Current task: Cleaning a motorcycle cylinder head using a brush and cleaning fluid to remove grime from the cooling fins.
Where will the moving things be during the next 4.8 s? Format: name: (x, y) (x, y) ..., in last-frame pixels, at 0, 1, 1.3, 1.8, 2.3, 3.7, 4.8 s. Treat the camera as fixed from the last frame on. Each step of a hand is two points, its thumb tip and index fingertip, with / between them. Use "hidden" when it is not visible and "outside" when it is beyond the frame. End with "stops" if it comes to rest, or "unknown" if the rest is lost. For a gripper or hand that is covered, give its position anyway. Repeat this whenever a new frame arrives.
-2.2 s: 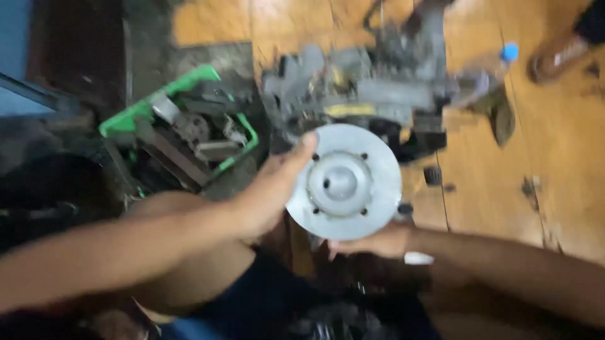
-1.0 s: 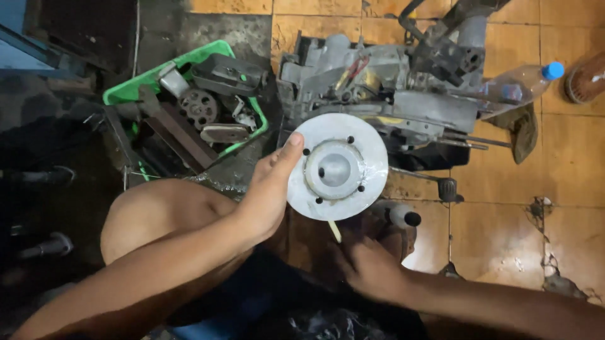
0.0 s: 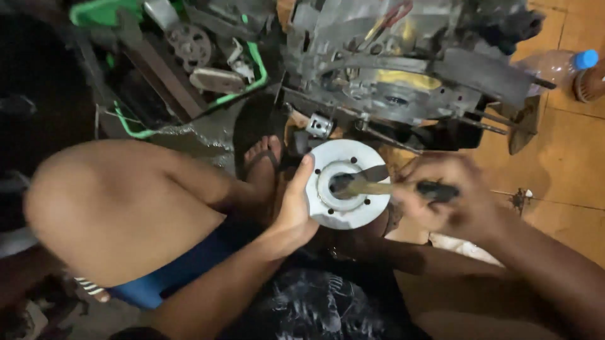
round finned cylinder head: (346, 184) (335, 155) (338, 164) (336, 174) (335, 168) stops
black-handled cleaning brush: (389, 189) (363, 169) (358, 178) (358, 184) (354, 186) (351, 179) (361, 182)
left hand: (308, 162)/(332, 158) (312, 135)/(316, 149) (305, 142)/(321, 145) (304, 152)/(323, 152) (295, 150)/(315, 146) (295, 148)/(313, 144) (289, 146)/(310, 144)
right hand: (399, 197)/(415, 174) (372, 184)/(366, 178) (358, 186)/(353, 183) (355, 190)/(354, 185) (349, 196)/(341, 196) (349, 181)/(350, 180) (363, 190)/(360, 189)

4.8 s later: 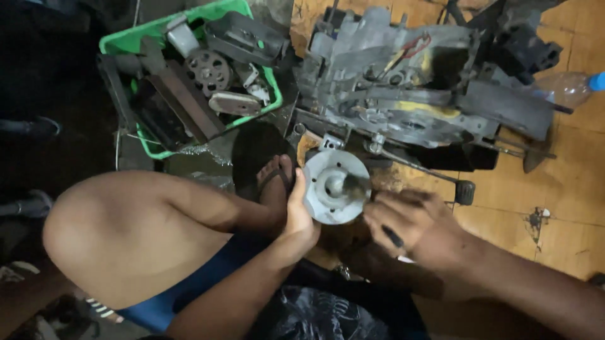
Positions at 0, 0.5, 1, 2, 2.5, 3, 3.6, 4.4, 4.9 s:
round finned cylinder head: (337, 187) (334, 187) (337, 193) (343, 198) (342, 197) (342, 200) (340, 200) (340, 197) (336, 190)
black-handled cleaning brush: (369, 208) (350, 209) (396, 193) (374, 214) (373, 209) (379, 201) (372, 195) (366, 207) (371, 209)
left hand: (296, 167)/(316, 163) (299, 167)/(309, 164) (300, 173)/(317, 168) (311, 172)/(327, 174) (311, 173)/(326, 171) (311, 177)/(326, 173) (306, 176)/(325, 174) (316, 172)/(329, 167) (299, 172)/(319, 169)
right hand: (371, 216)/(368, 215) (352, 218)/(343, 207) (387, 195)/(385, 189) (374, 216)/(362, 220) (368, 210)/(365, 209) (382, 207)/(366, 204) (373, 198)/(358, 190) (368, 216)/(355, 208) (370, 210)/(371, 214)

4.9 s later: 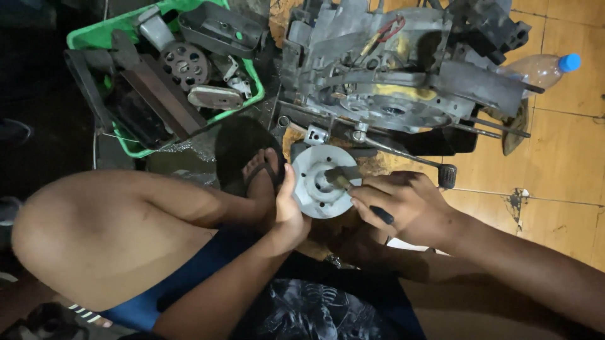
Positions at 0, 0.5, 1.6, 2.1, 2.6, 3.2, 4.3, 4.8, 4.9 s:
black-handled cleaning brush: (359, 195) (373, 192) (360, 194) (349, 204) (357, 188) (360, 200) (350, 200) (390, 146) (379, 154)
left hand: (287, 163)/(308, 160) (285, 163)/(305, 156) (285, 162)/(301, 159) (295, 162)/(306, 172) (297, 165)/(307, 176) (288, 162)/(307, 164) (291, 170)/(306, 166) (284, 168)/(305, 162) (286, 166)/(309, 162)
right hand: (358, 197)/(359, 201) (373, 195)/(371, 203) (356, 199)/(364, 205) (350, 206)/(350, 211) (359, 192)/(354, 190) (356, 200)/(354, 201) (353, 210)/(336, 204) (390, 152)/(386, 145) (384, 159)/(376, 148)

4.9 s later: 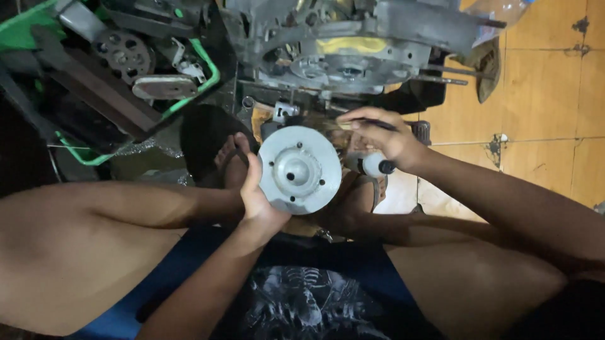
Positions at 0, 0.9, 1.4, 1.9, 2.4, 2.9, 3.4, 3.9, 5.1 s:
round finned cylinder head: (299, 170) (305, 167) (288, 159) (291, 160) (302, 163) (320, 193) (309, 172) (309, 165) (305, 164)
black-capped bottle of cleaning fluid: (369, 163) (375, 163) (459, 160) (431, 184) (412, 200) (362, 159) (350, 162) (364, 176) (368, 215)
left hand: (248, 152)/(275, 143) (258, 155)/(277, 141) (239, 158)/(251, 145) (234, 153)/(242, 133) (254, 145)/(271, 135) (300, 167)/(304, 167) (285, 157)/(298, 160) (283, 147)/(294, 144) (276, 143)/(283, 147)
right hand: (354, 127)/(344, 116) (386, 171)/(389, 156) (549, 82)/(548, 33) unknown

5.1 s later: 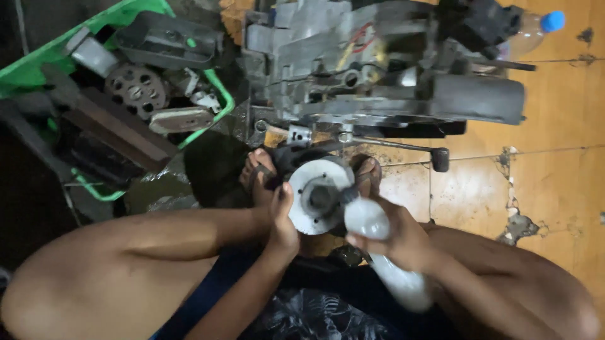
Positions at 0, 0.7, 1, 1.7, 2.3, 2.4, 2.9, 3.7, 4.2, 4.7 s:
round finned cylinder head: (320, 196) (309, 199) (310, 200) (310, 200) (310, 198) (311, 198) (309, 199) (307, 196) (297, 191) (283, 185)
black-capped bottle of cleaning fluid: (386, 250) (380, 267) (386, 267) (381, 271) (382, 266) (383, 266) (385, 269) (392, 262) (389, 261) (369, 244)
left hand: (290, 179)/(295, 176) (285, 188)/(292, 185) (281, 189)/(290, 185) (282, 188)/(292, 185) (278, 188)/(289, 185) (280, 188)/(290, 187) (290, 191)/(293, 187) (278, 188)/(284, 185) (265, 185)/(277, 179) (235, 182)/(253, 163)
right hand: (350, 241)/(359, 214) (339, 271)/(345, 238) (343, 268)/(352, 243) (342, 278)/(346, 246) (343, 268)/(351, 240) (350, 265)/(358, 239) (341, 268)/(347, 242) (350, 255)/(351, 238) (344, 261)/(355, 239) (346, 256)/(357, 222)

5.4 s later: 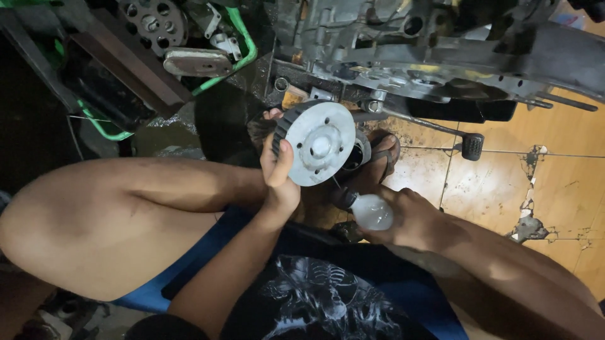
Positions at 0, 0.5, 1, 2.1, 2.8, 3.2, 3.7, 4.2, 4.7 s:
round finned cylinder head: (316, 144) (331, 148) (336, 168) (338, 162) (338, 161) (338, 163) (340, 163) (330, 154) (336, 150)
black-capped bottle of cleaning fluid: (386, 222) (391, 228) (391, 242) (381, 249) (381, 251) (387, 246) (402, 227) (440, 174) (477, 152)
left hand: (285, 136)/(294, 132) (307, 157)/(303, 139) (310, 185)/(307, 160) (325, 163)/(310, 142) (322, 159)/(320, 154) (324, 161)/(320, 159) (323, 156)/(320, 154) (286, 140)/(305, 132) (291, 142)/(312, 119)
right hand: (364, 236)/(374, 200) (359, 248)/(368, 204) (358, 255)/(368, 217) (338, 249)/(351, 227) (336, 254)/(347, 224) (342, 249)/(349, 223) (367, 222)/(371, 196) (414, 184)/(437, 152) (460, 167)/(482, 133)

